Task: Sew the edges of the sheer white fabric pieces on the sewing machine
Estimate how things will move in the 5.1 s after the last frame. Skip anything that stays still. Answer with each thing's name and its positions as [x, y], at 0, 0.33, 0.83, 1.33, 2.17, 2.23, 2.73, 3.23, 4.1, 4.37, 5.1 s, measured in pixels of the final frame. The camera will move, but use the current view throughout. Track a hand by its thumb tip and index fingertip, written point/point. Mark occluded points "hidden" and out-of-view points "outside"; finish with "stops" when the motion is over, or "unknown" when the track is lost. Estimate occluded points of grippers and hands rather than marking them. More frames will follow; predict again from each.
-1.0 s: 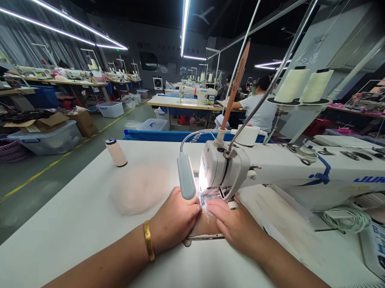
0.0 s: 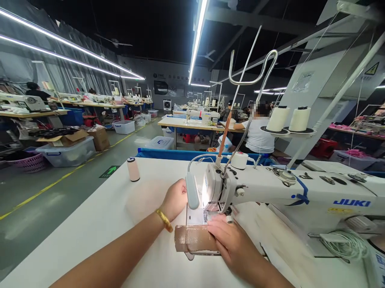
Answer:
sheer white fabric piece: [191, 218] [181, 221] [171, 228] [135, 230] [148, 203] [149, 203] [149, 198] [163, 197] hidden hidden hidden
sheer white fabric piece: hidden hidden hidden hidden hidden hidden hidden [267, 229] [206, 244] [206, 256] [206, 245]
right hand: [220, 233]/[205, 231] [213, 250]/[198, 250] [189, 246]/[180, 218] [156, 228]/[166, 231] [169, 180]/[169, 173] [163, 182]/[162, 173] [151, 209]/[164, 184] [243, 233]/[238, 221] [234, 245]/[224, 239] [207, 275]/[201, 244] unknown

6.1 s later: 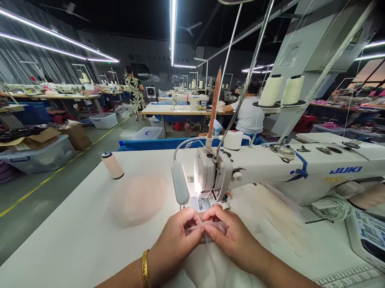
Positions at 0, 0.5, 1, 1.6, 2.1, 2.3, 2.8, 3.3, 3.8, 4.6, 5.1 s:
sheer white fabric piece: [205, 252] [204, 247] [204, 240] [206, 252] [207, 251] [205, 252] [210, 245] [208, 238] [208, 238] [205, 225] [205, 213]
left hand: [206, 226]/[199, 232] [209, 230]/[205, 225] [207, 230]/[198, 229] [213, 226]/[205, 226] [206, 222]/[193, 235] [200, 223]/[193, 234] [199, 223]/[203, 234] [197, 222]/[206, 225] [197, 222]/[206, 224] [194, 229]/[197, 225] [196, 219]/[198, 225]
right hand: [206, 225]/[205, 226] [205, 224]/[209, 233] [204, 224]/[208, 232] [206, 224]/[208, 233] [209, 222]/[210, 229] [208, 220]/[210, 228] [212, 217]/[208, 217] [216, 216]/[204, 215] [216, 215]/[204, 212] [212, 227]/[210, 233] [215, 211]/[208, 216]

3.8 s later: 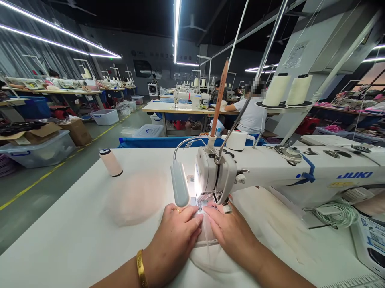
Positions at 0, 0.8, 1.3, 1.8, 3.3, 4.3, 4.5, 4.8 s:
sheer white fabric piece: [206, 240] [205, 227] [204, 214] [204, 227] [205, 231] [202, 223] [202, 221] [202, 217]
left hand: [196, 224]/[205, 226] [192, 230]/[195, 227] [195, 220]/[197, 226] [204, 231]/[200, 244] [194, 232]/[202, 243] [193, 224]/[198, 231] [193, 217]/[199, 224] [194, 213]/[198, 219]
right hand: [216, 217]/[203, 213] [212, 230]/[209, 236] [215, 213]/[208, 218] [210, 231]/[216, 243] [213, 235]/[210, 246] [212, 227]/[205, 233] [213, 223]/[204, 225] [213, 221]/[204, 220]

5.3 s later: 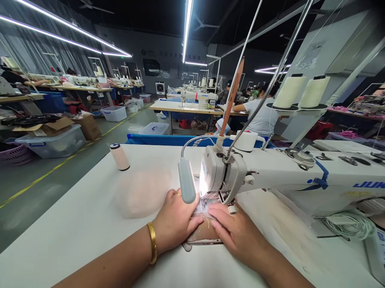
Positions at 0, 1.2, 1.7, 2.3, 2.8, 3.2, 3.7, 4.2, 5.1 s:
sheer white fabric piece: [204, 209] [205, 228] [206, 226] [206, 215] [205, 206] [199, 216] [189, 230] [201, 230] [209, 236]
left hand: [199, 215]/[197, 209] [197, 217]/[201, 224] [198, 235]/[206, 247] [191, 225]/[198, 234] [197, 213]/[204, 215] [194, 226]/[196, 227] [176, 214]/[181, 210] [188, 216]/[184, 224] [198, 218]/[213, 218]
right hand: [217, 220]/[208, 217] [221, 225]/[209, 230] [221, 231]/[207, 235] [222, 225]/[207, 229] [224, 218]/[208, 213] [213, 224]/[200, 222] [206, 246]/[194, 249] [208, 236]/[207, 229] [212, 224]/[216, 234]

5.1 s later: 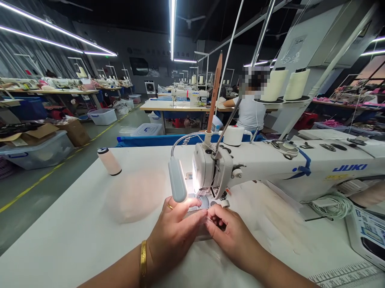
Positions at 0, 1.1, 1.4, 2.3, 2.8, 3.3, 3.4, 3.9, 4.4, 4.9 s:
sheer white fabric piece: [205, 232] [202, 233] [218, 265] [211, 232] [206, 232] [207, 231] [207, 232] [208, 217] [210, 210] [210, 211]
left hand: [192, 216]/[207, 215] [193, 213]/[203, 218] [209, 250]/[215, 261] [197, 219]/[198, 233] [197, 222]/[199, 227] [197, 224]/[202, 219] [197, 224]/[202, 219] [191, 224]/[200, 223] [197, 207]/[198, 215] [192, 207]/[201, 211]
right hand: [207, 220]/[211, 230] [210, 220]/[205, 222] [224, 256]/[228, 267] [225, 210]/[218, 211] [214, 217]/[202, 221] [215, 212]/[202, 211] [215, 212]/[202, 210] [219, 222]/[211, 226] [222, 206]/[210, 207] [221, 209]/[207, 214]

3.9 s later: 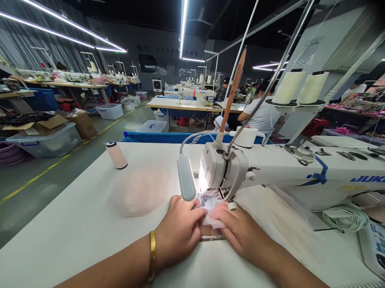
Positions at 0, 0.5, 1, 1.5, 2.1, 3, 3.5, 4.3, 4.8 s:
sheer white fabric piece: [212, 218] [215, 210] [215, 212] [213, 213] [212, 231] [209, 222] [207, 215] [202, 212] [205, 218]
left hand: [195, 223]/[204, 223] [201, 206]/[201, 214] [196, 206]/[205, 211] [199, 208]/[204, 214] [202, 223]/[203, 236] [199, 219]/[201, 229] [197, 209]/[198, 218] [198, 222]/[193, 223] [198, 222]/[196, 235]
right hand: [223, 223]/[215, 226] [227, 207]/[215, 207] [226, 211]/[212, 214] [224, 211]/[213, 216] [210, 255]/[217, 244] [211, 233]/[210, 230] [212, 225]/[211, 224] [214, 229]/[204, 220] [219, 225]/[210, 231]

